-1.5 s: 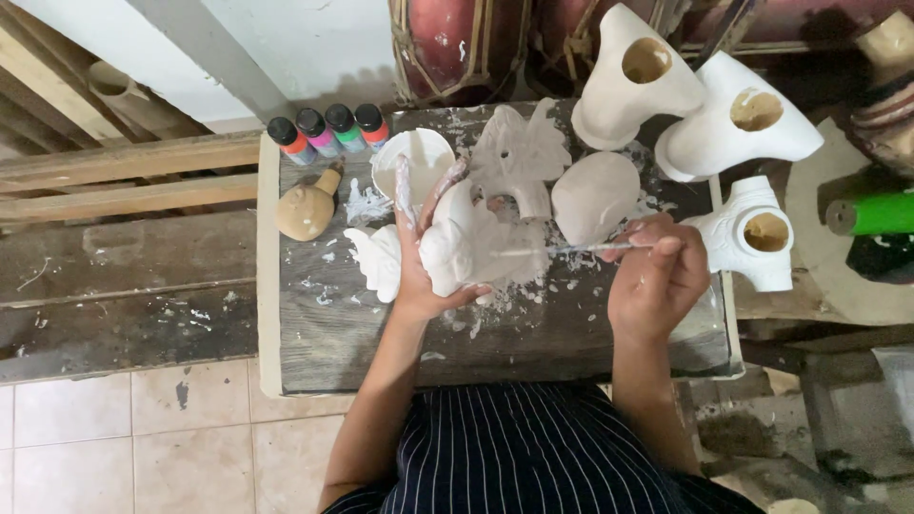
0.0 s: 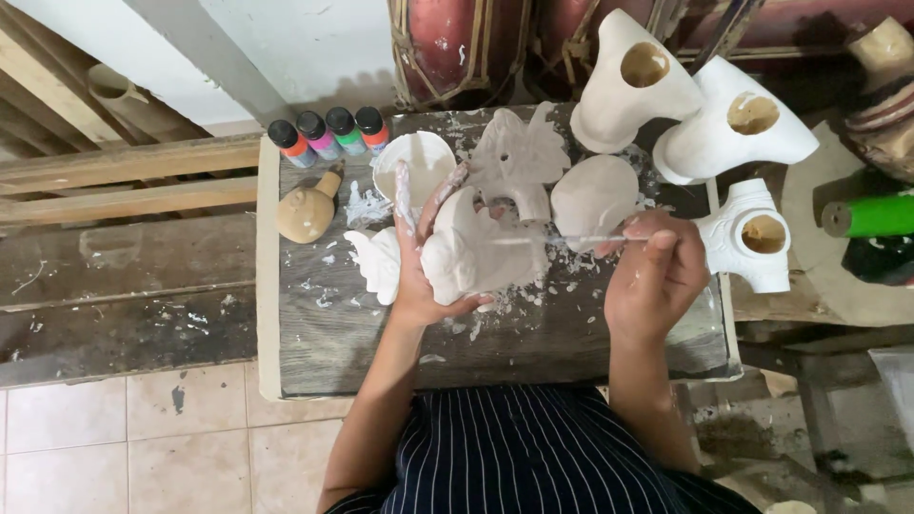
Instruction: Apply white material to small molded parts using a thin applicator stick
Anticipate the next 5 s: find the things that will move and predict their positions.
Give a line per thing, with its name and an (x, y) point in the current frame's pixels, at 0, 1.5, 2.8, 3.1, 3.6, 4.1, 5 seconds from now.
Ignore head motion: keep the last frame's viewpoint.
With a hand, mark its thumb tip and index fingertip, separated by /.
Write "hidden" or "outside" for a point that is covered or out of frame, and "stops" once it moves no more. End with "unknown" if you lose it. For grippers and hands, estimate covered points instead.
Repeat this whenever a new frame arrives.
thin applicator stick: (568, 238) (621, 260) (620, 261) (619, 259) (617, 245) (486, 127) (453, 157)
small molded head with pointed crest: (478, 248) (483, 246) (511, 260) (496, 256) stops
left hand: (493, 302)/(394, 178) (516, 299)/(402, 178) (472, 283)/(505, 214) (485, 289)/(505, 204) (513, 305)/(483, 209) (491, 300)/(450, 254) (486, 297)/(455, 260)
right hand: (672, 235)/(642, 240) (734, 260)/(704, 269) (714, 264)/(691, 265) (708, 261)/(686, 264) (711, 245)/(687, 246) (561, 108)/(538, 111) (504, 114)/(489, 129)

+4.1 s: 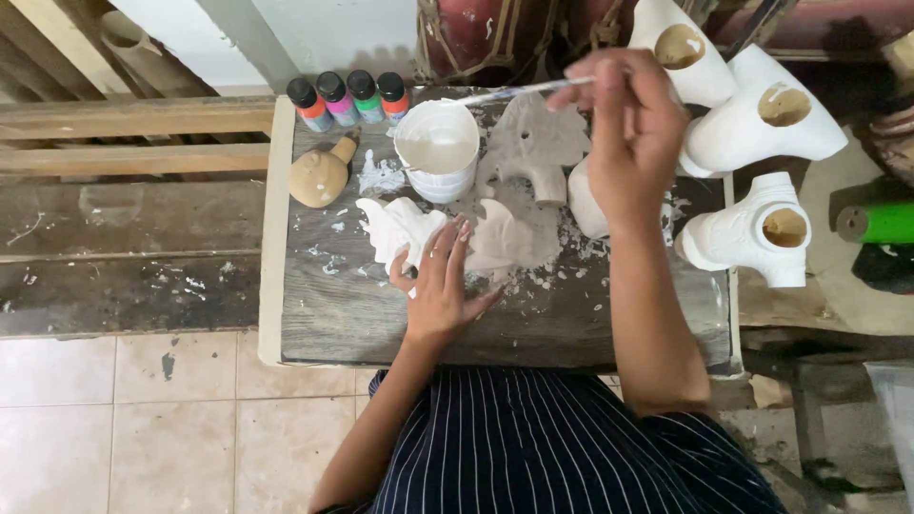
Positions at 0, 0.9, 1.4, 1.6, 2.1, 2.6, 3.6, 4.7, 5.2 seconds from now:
thin applicator stick: (526, 89) (484, 122) (560, 219) (555, 218) (550, 230) (552, 235) (547, 219) (566, 245) (570, 247)
left hand: (503, 279)/(467, 228) (497, 275)/(470, 234) (497, 276)/(475, 237) (496, 275)/(475, 236) (494, 273)/(474, 236) (497, 272)/(477, 235) (492, 270)/(477, 237) stops
right hand: (607, 71)/(580, 76) (542, 80)/(523, 96) (635, 202)/(608, 216) (617, 203)/(595, 214) (606, 212)/(585, 224) (609, 220)/(586, 227) (613, 214)/(588, 216) (632, 233)/(609, 244) (635, 240)/(610, 252)

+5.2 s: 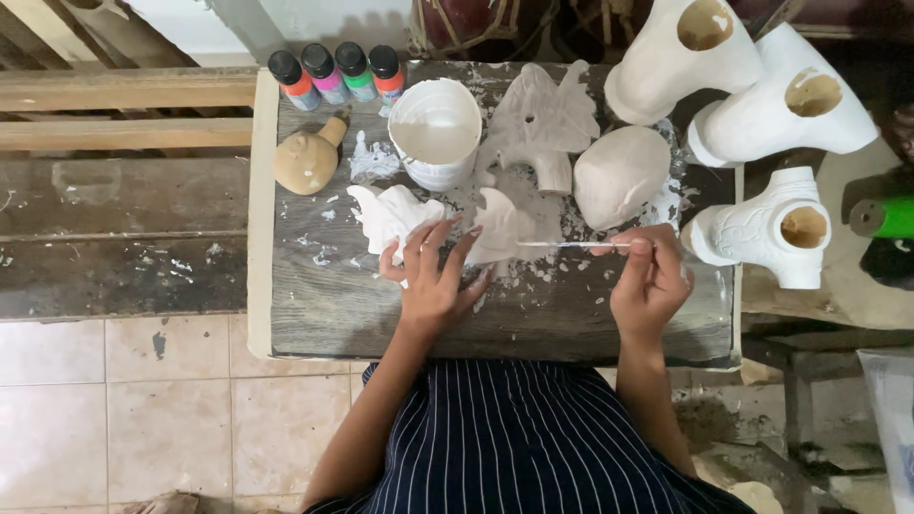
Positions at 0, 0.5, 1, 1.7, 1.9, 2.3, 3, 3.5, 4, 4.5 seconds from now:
thin applicator stick: (574, 244) (576, 243) (567, 231) (555, 217) (552, 232) (556, 235) (565, 226) stops
right hand: (644, 239)/(616, 250) (642, 239)/(619, 248) (632, 227)/(611, 232) (611, 214)/(588, 221) (601, 218)/(576, 230) (608, 224)/(583, 233) (628, 222)/(604, 226) (636, 218)/(611, 225) stops

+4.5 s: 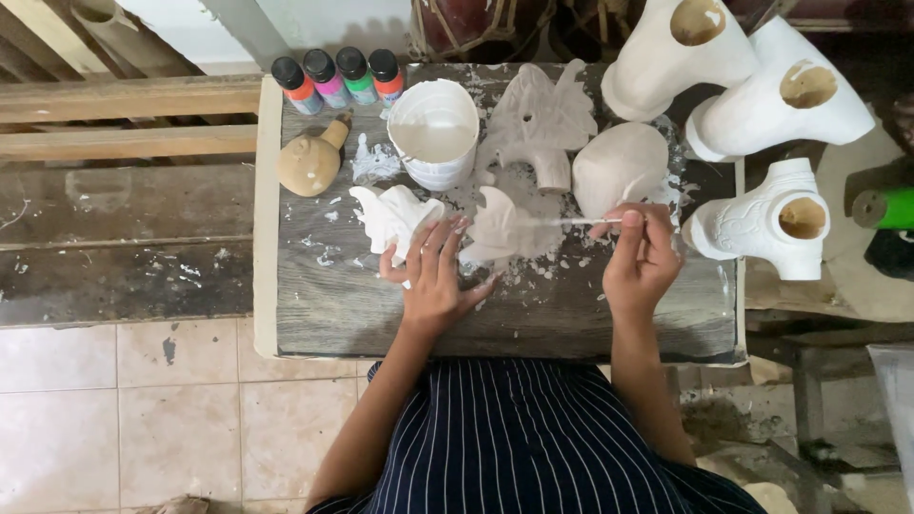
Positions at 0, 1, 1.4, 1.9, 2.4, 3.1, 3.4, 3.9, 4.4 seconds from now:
thin applicator stick: (568, 221) (556, 227) (562, 211) (556, 218) (555, 212) (494, 105) (442, 135) (538, 120) (546, 224)
right hand: (635, 213)/(608, 218) (614, 210)/(589, 220) (613, 206)/(587, 210) (603, 201)/(580, 211) (602, 200)/(577, 206) (572, 91)/(544, 91) (440, 111)/(439, 108) (633, 99)/(611, 103) (604, 214)/(584, 217)

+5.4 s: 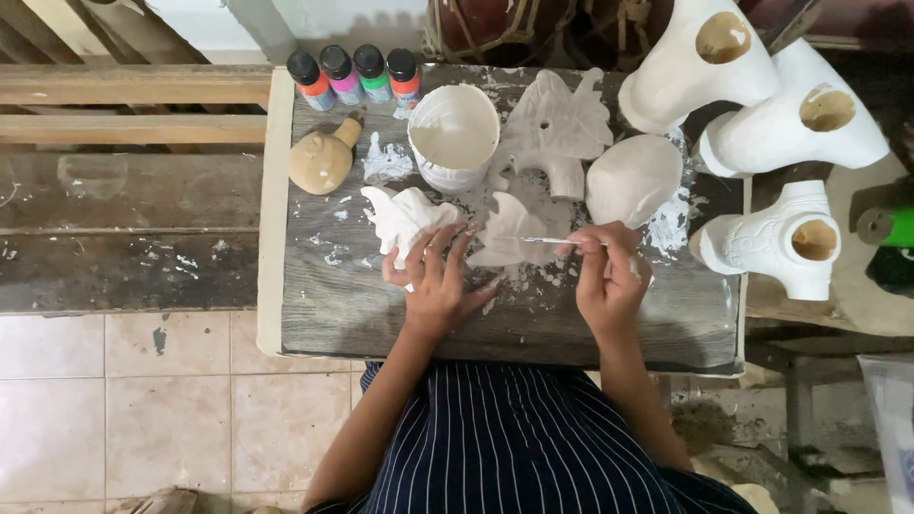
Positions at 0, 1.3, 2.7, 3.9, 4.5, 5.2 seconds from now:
thin applicator stick: (540, 240) (539, 240) (546, 234) (552, 232) (550, 229) (537, 214)
right hand: (588, 235)/(573, 242) (583, 228)/(565, 240) (588, 223)/(572, 232) (598, 217)/(581, 231) (599, 210)/(579, 224) (578, 202)/(563, 212)

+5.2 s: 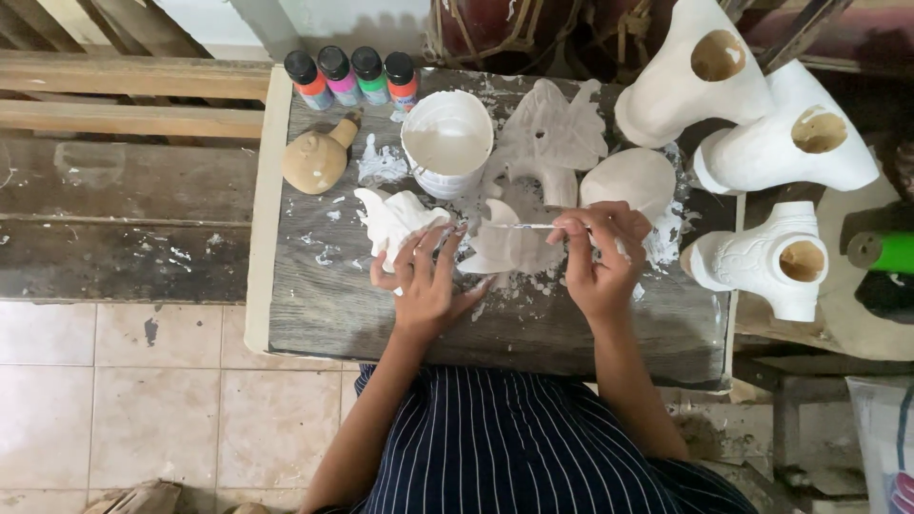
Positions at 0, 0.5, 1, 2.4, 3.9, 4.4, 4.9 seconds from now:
thin applicator stick: (528, 226) (537, 242) (529, 247) (532, 264) (555, 260) (576, 255) (577, 254)
right hand: (569, 215)/(554, 224) (573, 228)/(558, 239) (562, 235)/(548, 245) (566, 260)/(556, 264) (597, 258)/(584, 263) (622, 248)/(605, 256) (625, 249)/(607, 257)

